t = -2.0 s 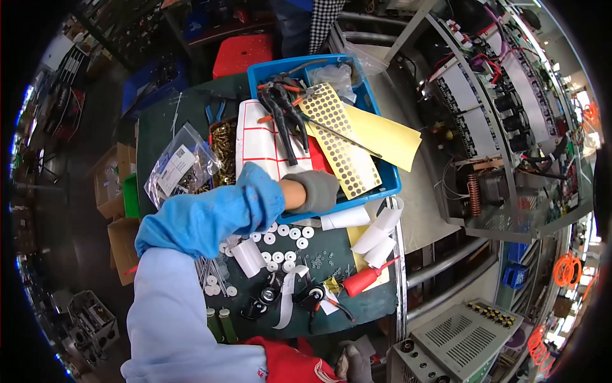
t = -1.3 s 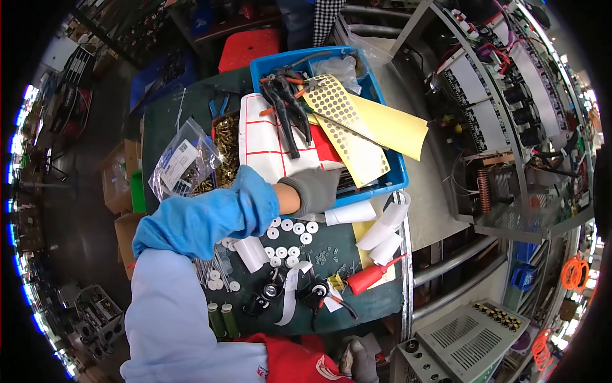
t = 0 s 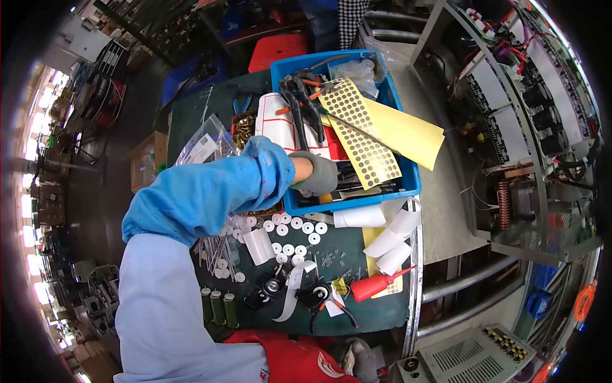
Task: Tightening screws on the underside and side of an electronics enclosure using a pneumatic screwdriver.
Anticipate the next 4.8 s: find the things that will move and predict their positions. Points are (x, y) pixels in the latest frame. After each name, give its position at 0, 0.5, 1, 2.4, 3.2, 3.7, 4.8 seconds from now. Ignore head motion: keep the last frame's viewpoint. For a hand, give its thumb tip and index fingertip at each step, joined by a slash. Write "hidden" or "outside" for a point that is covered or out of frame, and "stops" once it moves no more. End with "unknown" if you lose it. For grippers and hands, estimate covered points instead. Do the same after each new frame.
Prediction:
pneumatic screwdriver: (348, 361) (346, 359) (346, 359) (350, 367) outside outside outside
long metal screwdriver bit: hidden hidden hidden hidden (415, 345) outside outside
left hand: (307, 186)/(308, 184) (336, 185)/(332, 181) (375, 172)/(376, 170) (364, 174)/(360, 164) (453, 291)/(444, 304) outside outside
right hand: (358, 343)/(347, 342) (357, 342)/(345, 341) (358, 343)/(346, 340) (363, 349)/(352, 346) outside outside outside

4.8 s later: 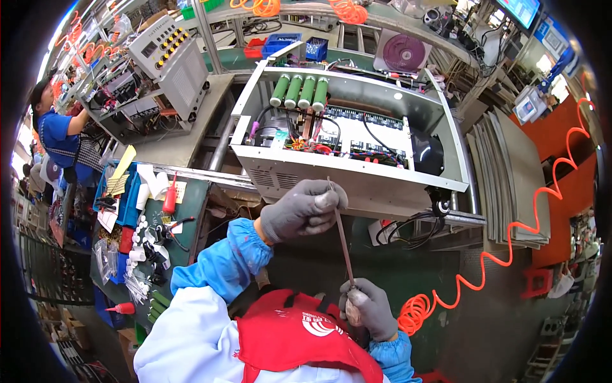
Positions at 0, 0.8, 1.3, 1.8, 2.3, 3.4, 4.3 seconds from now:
pneumatic screwdriver: (355, 314) (354, 316) (362, 336) (359, 332) (355, 326) (411, 308) (418, 302)
long metal screwdriver bit: (341, 235) (352, 244) (386, 258) (380, 272) (379, 263) (424, 236) (427, 231)
left hand: (334, 194)/(341, 210) (348, 184)/(352, 195) (399, 225)/(390, 235) (379, 283)/(371, 289) (372, 295)/(364, 306) (426, 285)/(416, 286) (432, 280)/(417, 280)
right hand: (352, 294)/(344, 291) (351, 288)/(340, 288) (375, 301)/(356, 302) (356, 337)/(355, 322) (349, 330)/(360, 306) (407, 307)/(412, 285) (423, 299)/(418, 281)

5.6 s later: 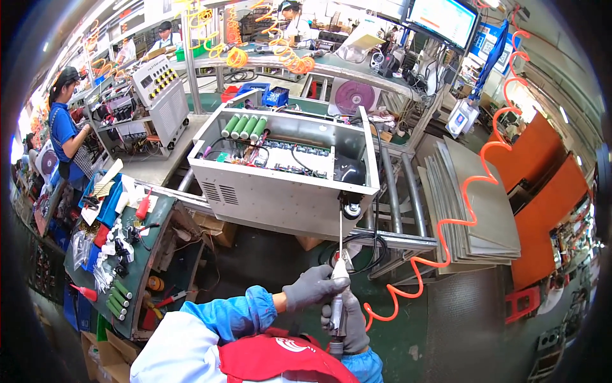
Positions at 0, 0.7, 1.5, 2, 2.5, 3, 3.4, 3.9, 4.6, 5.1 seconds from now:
pneumatic screwdriver: (338, 302) (337, 301) (333, 299) (338, 299) (337, 297) (350, 303) (352, 299) (350, 301) (350, 295) (353, 299)
long metal screwdriver bit: (340, 232) (343, 226) (341, 228) (344, 225) (343, 225) (362, 229) (360, 229) (360, 230) (359, 228) (366, 229)
left hand: (346, 281)/(339, 281) (343, 284)/(340, 282) (337, 279)/(339, 280) (347, 276)/(342, 278) (344, 274)/(342, 278) (358, 284)/(356, 286) (359, 278)/(356, 281) (355, 277)/(355, 282) (358, 278)/(356, 281) (356, 272)/(349, 279)
right hand: (346, 294)/(334, 288) (339, 299)/(338, 282) (329, 294)/(336, 279) (341, 292)/(336, 281) (340, 292)/(337, 278) (345, 302)/(350, 285) (350, 297)/(351, 282) (342, 296)/(355, 277) (359, 289)/(343, 286) (357, 283)/(347, 273)

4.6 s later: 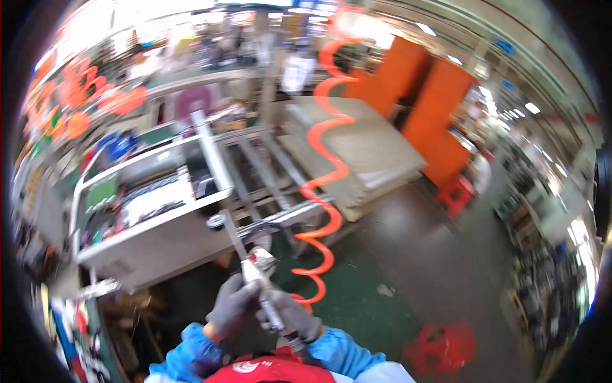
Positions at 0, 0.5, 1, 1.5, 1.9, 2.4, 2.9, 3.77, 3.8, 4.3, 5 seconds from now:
pneumatic screwdriver: (265, 299) (269, 301) (272, 305) (254, 324) (244, 325) (257, 318) (257, 310) (259, 311) (258, 311) (265, 311) (256, 311)
long metal screwdriver bit: (233, 235) (238, 233) (243, 233) (219, 260) (208, 266) (220, 256) (223, 250) (219, 249) (219, 248) (226, 248) (221, 249)
left hand: (258, 282)/(262, 283) (252, 278)/(254, 286) (256, 279)/(261, 287) (248, 317)/(248, 313) (234, 309)/(242, 310) (251, 302)/(255, 303) (249, 291)/(255, 293) (254, 292)/(256, 294) (254, 292)/(255, 295) (255, 292)/(252, 293) (249, 293)/(253, 295)
right hand: (268, 290)/(256, 294) (260, 287)/(251, 280) (256, 296)/(254, 278) (242, 329)/(236, 299) (233, 330)/(228, 296) (251, 325)/(249, 302) (249, 314)/(246, 295) (260, 302)/(246, 302) (257, 305)/(247, 300) (265, 302)/(252, 300) (251, 307)/(246, 296)

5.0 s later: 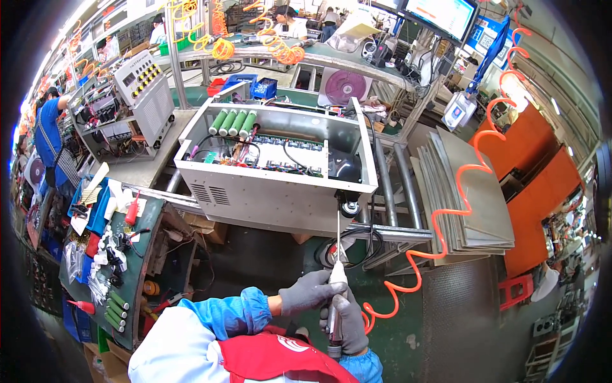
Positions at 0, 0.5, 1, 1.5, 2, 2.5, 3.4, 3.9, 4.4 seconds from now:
right hand: (337, 298)/(334, 286) (338, 297)/(334, 285) (327, 299)/(332, 282) (323, 300)/(337, 279) (341, 300)/(333, 290) (324, 301)/(337, 281) (327, 300)/(336, 283) (344, 295)/(336, 285) (340, 295)/(335, 285)

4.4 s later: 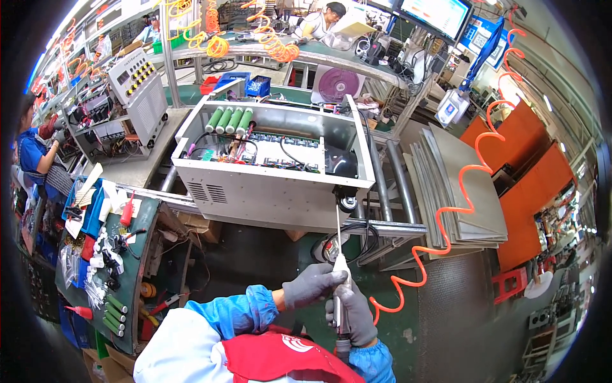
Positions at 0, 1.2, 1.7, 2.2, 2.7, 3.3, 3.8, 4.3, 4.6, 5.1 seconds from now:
pneumatic screwdriver: (341, 297) (300, 331) (267, 323) (225, 309) (207, 304) (230, 320) (293, 340) (349, 346) (352, 341) (336, 306)
long metal screwdriver bit: (338, 228) (241, 292) (207, 290) (175, 276) (175, 269) (189, 279) (262, 285) (331, 286) (336, 284) (334, 252)
black swivel caster wheel: (118, 243) (118, 243) (118, 243) (118, 243) (122, 242) (161, 252) (221, 261) (315, 262) (324, 263) (325, 234)
small brass screw: hidden (210, 269) (180, 271) (154, 259) (158, 249) (170, 258) (247, 254) (324, 253) (330, 254) (334, 226)
left hand: (344, 272)/(341, 284) (200, 259)/(217, 269) (178, 264)/(187, 276) (149, 249)/(160, 259) (128, 241)/(125, 245) (134, 260)/(131, 258) (222, 265)/(223, 267) (321, 267)/(319, 269) (330, 270)/(326, 270) (329, 238)/(327, 235)
right hand: (341, 289)/(336, 279) (300, 347)/(289, 315) (262, 337)/(258, 308) (224, 315)/(222, 304) (206, 318)/(213, 304) (224, 328)/(227, 314) (288, 352)/(287, 328) (344, 355)/(344, 328) (349, 347)/(346, 325) (334, 306)/(336, 289)

